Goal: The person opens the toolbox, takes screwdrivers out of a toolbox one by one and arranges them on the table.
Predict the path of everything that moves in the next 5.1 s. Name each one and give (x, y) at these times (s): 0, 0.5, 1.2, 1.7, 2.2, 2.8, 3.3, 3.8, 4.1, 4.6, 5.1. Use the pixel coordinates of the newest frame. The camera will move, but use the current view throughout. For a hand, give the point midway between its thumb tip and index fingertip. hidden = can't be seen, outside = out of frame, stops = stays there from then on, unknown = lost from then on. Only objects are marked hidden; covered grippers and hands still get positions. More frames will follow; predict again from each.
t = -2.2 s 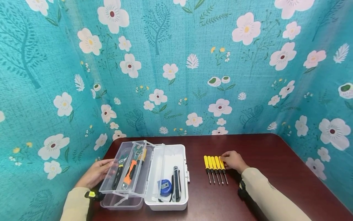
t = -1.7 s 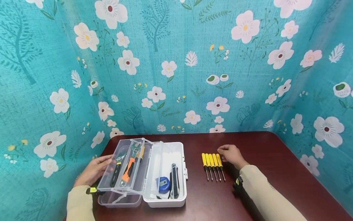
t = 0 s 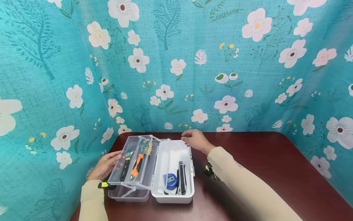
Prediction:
yellow and black screwdriver: (148, 154) (148, 154) (148, 154) (148, 154) (149, 154) (154, 155) (156, 156) (159, 155) stops
right hand: (184, 138) (170, 139) (160, 143) (153, 149) (155, 155) (150, 155) (152, 151) (158, 151) (159, 150) (160, 143) (160, 141)

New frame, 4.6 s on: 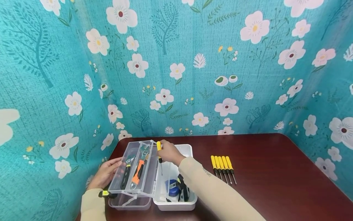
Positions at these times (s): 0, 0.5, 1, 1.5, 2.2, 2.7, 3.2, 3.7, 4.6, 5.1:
yellow and black screwdriver: (160, 158) (160, 158) (162, 157) (164, 154) (168, 153) (175, 152) (181, 152) (187, 152) (199, 153) (206, 155)
right hand: (161, 148) (160, 145) (161, 146) (163, 145) (168, 143) (174, 142) (181, 142) (187, 142) (199, 143) (206, 145)

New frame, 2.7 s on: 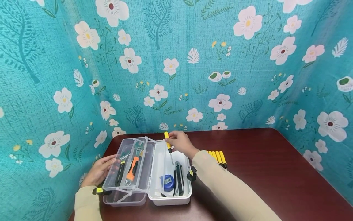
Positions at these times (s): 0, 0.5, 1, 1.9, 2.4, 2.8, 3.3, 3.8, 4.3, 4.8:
yellow and black screwdriver: (169, 148) (176, 148) (182, 148) (193, 149) (200, 150) (203, 152) (207, 152) (212, 152) (214, 151) (217, 151)
right hand: (169, 139) (176, 139) (182, 139) (194, 139) (200, 140) (203, 142) (208, 142) (212, 142) (215, 141) (218, 141)

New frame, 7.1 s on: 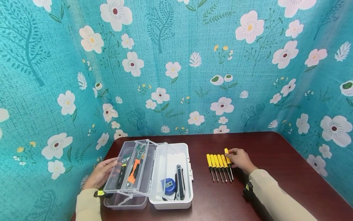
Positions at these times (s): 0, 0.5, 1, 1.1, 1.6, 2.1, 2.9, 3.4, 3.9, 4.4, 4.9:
right hand: (230, 154) (231, 156) (231, 157) (231, 157) (232, 158) (232, 159) (232, 160) (232, 160) (232, 160) (233, 160) (235, 161)

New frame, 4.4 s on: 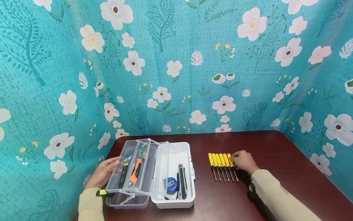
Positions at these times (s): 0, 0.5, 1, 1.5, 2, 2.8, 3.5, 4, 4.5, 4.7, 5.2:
right hand: (235, 159) (237, 160) (233, 156) (224, 154) (211, 149) (184, 146) (168, 154) (159, 163) (149, 165) (147, 163) (154, 161)

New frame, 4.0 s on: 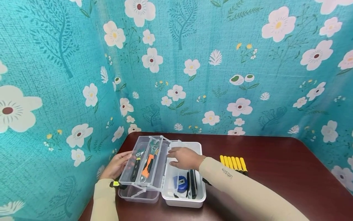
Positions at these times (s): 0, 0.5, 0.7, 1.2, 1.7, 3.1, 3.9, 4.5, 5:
yellow and black screwdriver: (156, 157) (156, 157) (156, 157) (163, 158) (162, 158) (168, 156) stops
right hand: (171, 161) (161, 162) (159, 160) (166, 158) (162, 159) (167, 152) (169, 152) (167, 145) (168, 144)

